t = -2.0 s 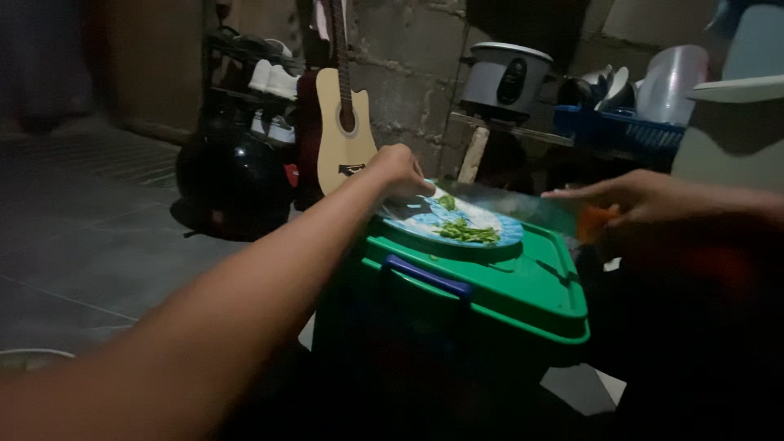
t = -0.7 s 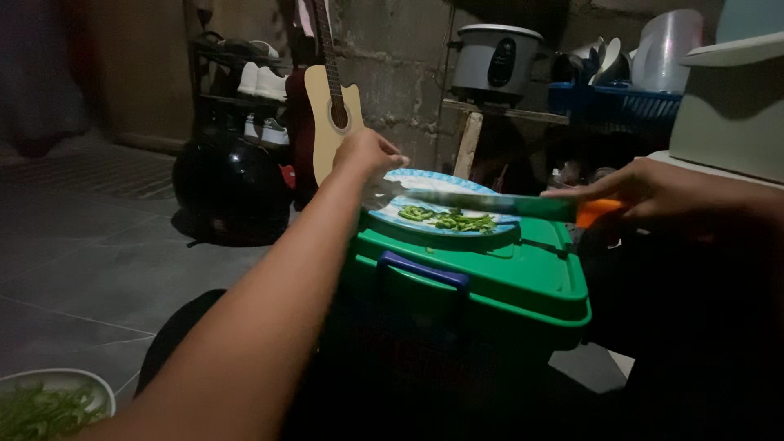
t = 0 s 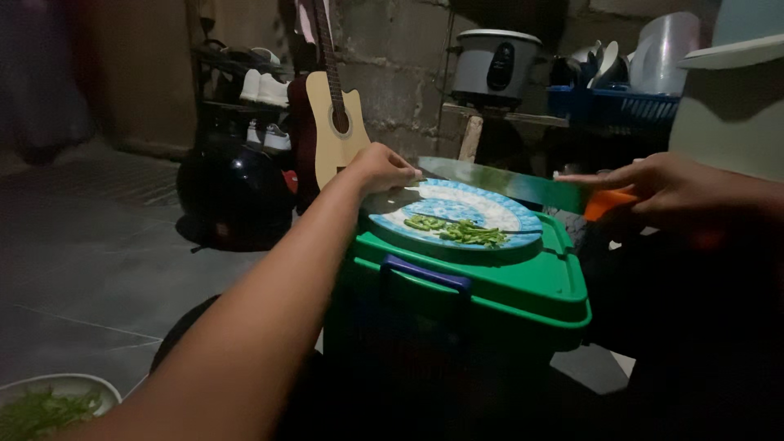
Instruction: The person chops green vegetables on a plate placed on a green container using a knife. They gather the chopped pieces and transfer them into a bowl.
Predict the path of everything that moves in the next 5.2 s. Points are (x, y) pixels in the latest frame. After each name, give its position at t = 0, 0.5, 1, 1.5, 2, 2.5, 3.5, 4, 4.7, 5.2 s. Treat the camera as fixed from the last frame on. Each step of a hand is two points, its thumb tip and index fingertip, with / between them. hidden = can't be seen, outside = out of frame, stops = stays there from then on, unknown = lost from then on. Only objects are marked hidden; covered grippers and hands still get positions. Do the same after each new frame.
knife with orange handle: (566, 196) (559, 217) (559, 216) (573, 157) (574, 173) (524, 217) (512, 214) (538, 222) (528, 215) (523, 215)
left hand: (419, 175)/(411, 175) (413, 173)/(404, 164) (411, 166)/(400, 154) (424, 176)/(416, 165) (439, 207)/(436, 192) (442, 210)/(439, 196) (440, 209)/(434, 196) stops
right hand: (624, 213)/(589, 180) (619, 227)/(574, 206) (621, 224)/(581, 203) (608, 190)/(592, 147) (594, 203)/(599, 148) (541, 234)/(539, 194) (533, 232)/(511, 194) (582, 237)/(554, 203) (555, 227)/(535, 197) (551, 232)/(524, 199)

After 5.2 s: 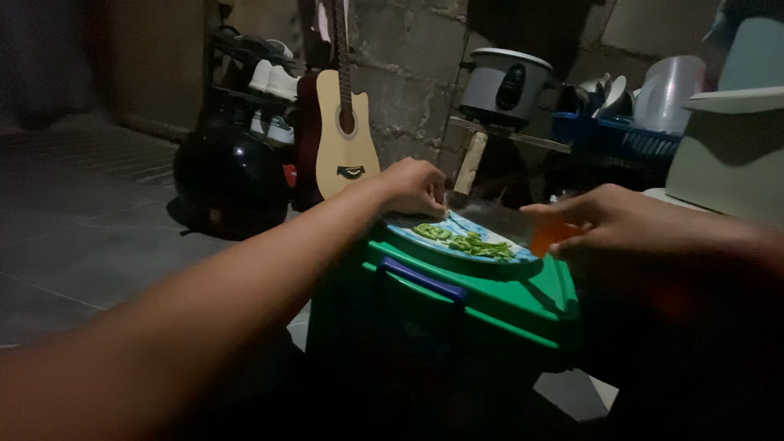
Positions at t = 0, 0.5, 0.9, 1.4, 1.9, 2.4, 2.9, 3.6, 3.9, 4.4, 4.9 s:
knife with orange handle: (524, 229) (541, 245) (526, 224) (523, 227) (525, 228) (534, 241) (526, 235) (516, 230) (541, 230) (548, 224) (530, 234)
right hand: (551, 248)/(527, 213) (591, 262)/(560, 228) (563, 236)/(549, 211) (554, 238)/(536, 213) (554, 244)/(533, 211) (574, 258)/(546, 221) (557, 256)/(531, 219) (550, 252)/(521, 216) (580, 250)/(545, 212) (580, 246)/(546, 223) (563, 255)/(547, 228)

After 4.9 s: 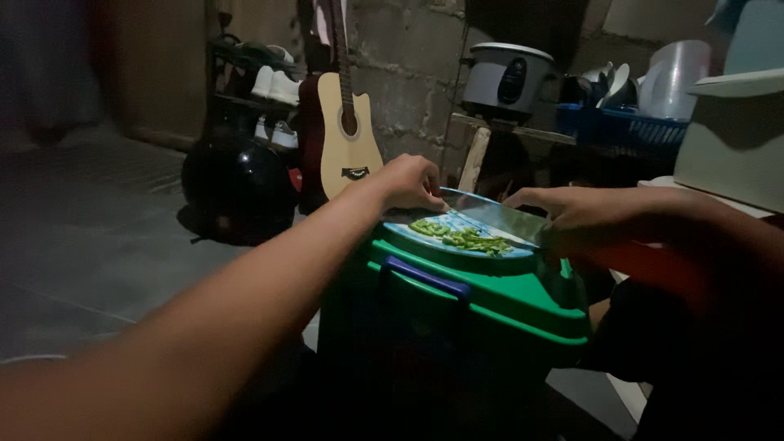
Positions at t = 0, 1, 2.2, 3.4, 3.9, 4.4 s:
knife with orange handle: (533, 228) (533, 217) (552, 212) (540, 206) (525, 220) (522, 212)
right hand: (567, 248)/(550, 221) (546, 221)/(522, 207) (567, 231)/(523, 199) (560, 218)/(517, 177) (542, 239)/(500, 197) (538, 222)/(504, 191)

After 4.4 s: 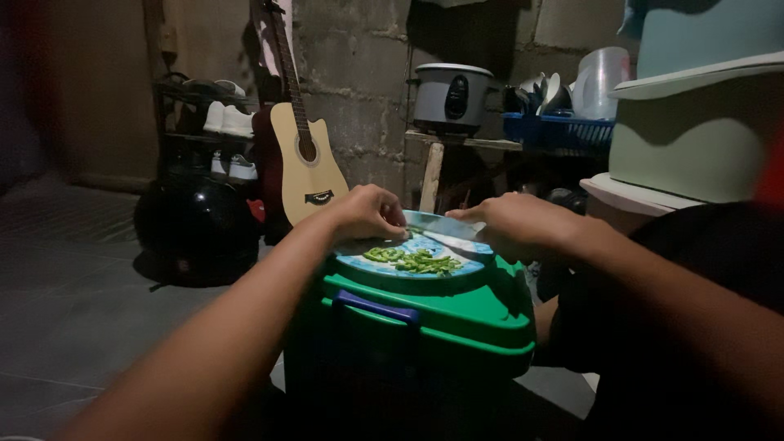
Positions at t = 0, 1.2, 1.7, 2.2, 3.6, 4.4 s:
knife with orange handle: (472, 233) (463, 235) (478, 233) (475, 237) (493, 249) (479, 249)
right hand: (487, 241)/(454, 213) (478, 248)/(446, 221) (484, 247)/(454, 208) (477, 245)/(454, 215) (486, 261)/(446, 232) (483, 258)/(456, 239)

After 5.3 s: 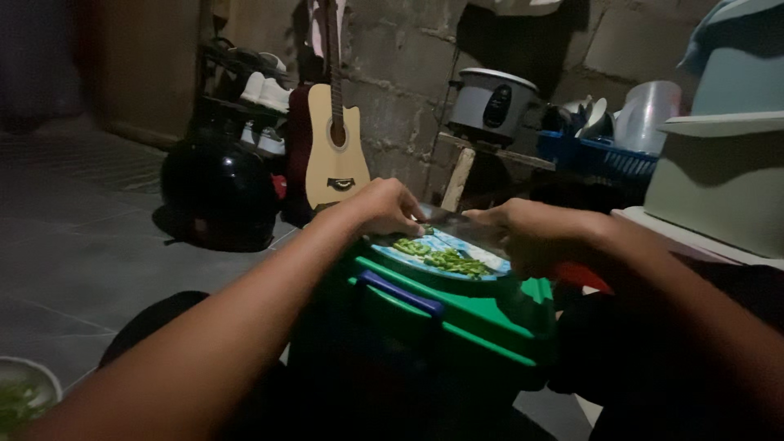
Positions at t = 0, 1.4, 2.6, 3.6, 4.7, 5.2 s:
right hand: (503, 271)/(463, 222) (498, 265)/(461, 230) (497, 274)/(458, 219) (509, 268)/(482, 239) (503, 272)/(455, 223) (487, 259)/(461, 229)

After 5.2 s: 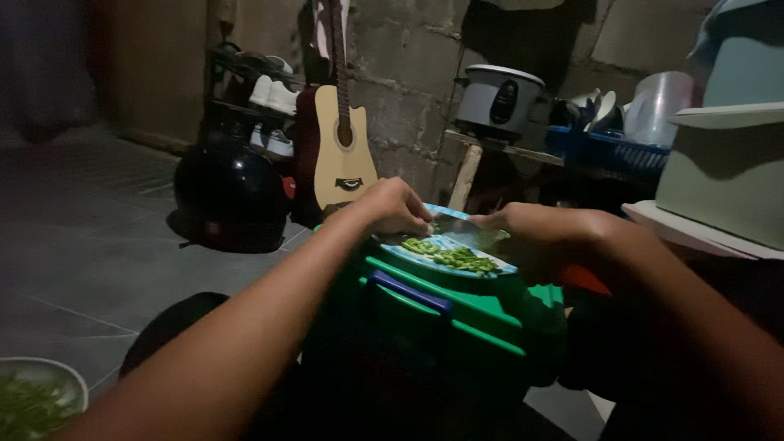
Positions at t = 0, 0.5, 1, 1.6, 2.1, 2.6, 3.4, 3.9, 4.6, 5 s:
knife with orange handle: (492, 238) (521, 249) (503, 244) (356, 174) (160, 230) (199, 241) (229, 247) (239, 224) (250, 342) (278, 344)
white bowl of sliced green vegetables: (29, 402) (29, 402) (29, 402) (29, 402) (29, 402) (29, 402) (128, 298) (85, 287) (133, 420) (180, 423)
left hand: (425, 235)/(424, 218) (424, 231)/(422, 218) (421, 233)/(421, 215) (303, 145)/(277, 122) (23, 230)/outside (56, 270)/(23, 245) (78, 318)/(63, 310) (23, 306)/(34, 313) outside/(92, 393) outside/(99, 413)
right hand: (493, 259)/(467, 229) (528, 256)/(528, 264) (522, 269)/(494, 228) (330, 134)/(344, 131) (110, 227)/(164, 183) (161, 263)/(190, 200) (215, 275)/(230, 217) (213, 248)/(241, 183) (244, 398)/(229, 296) (276, 408)/(263, 307)

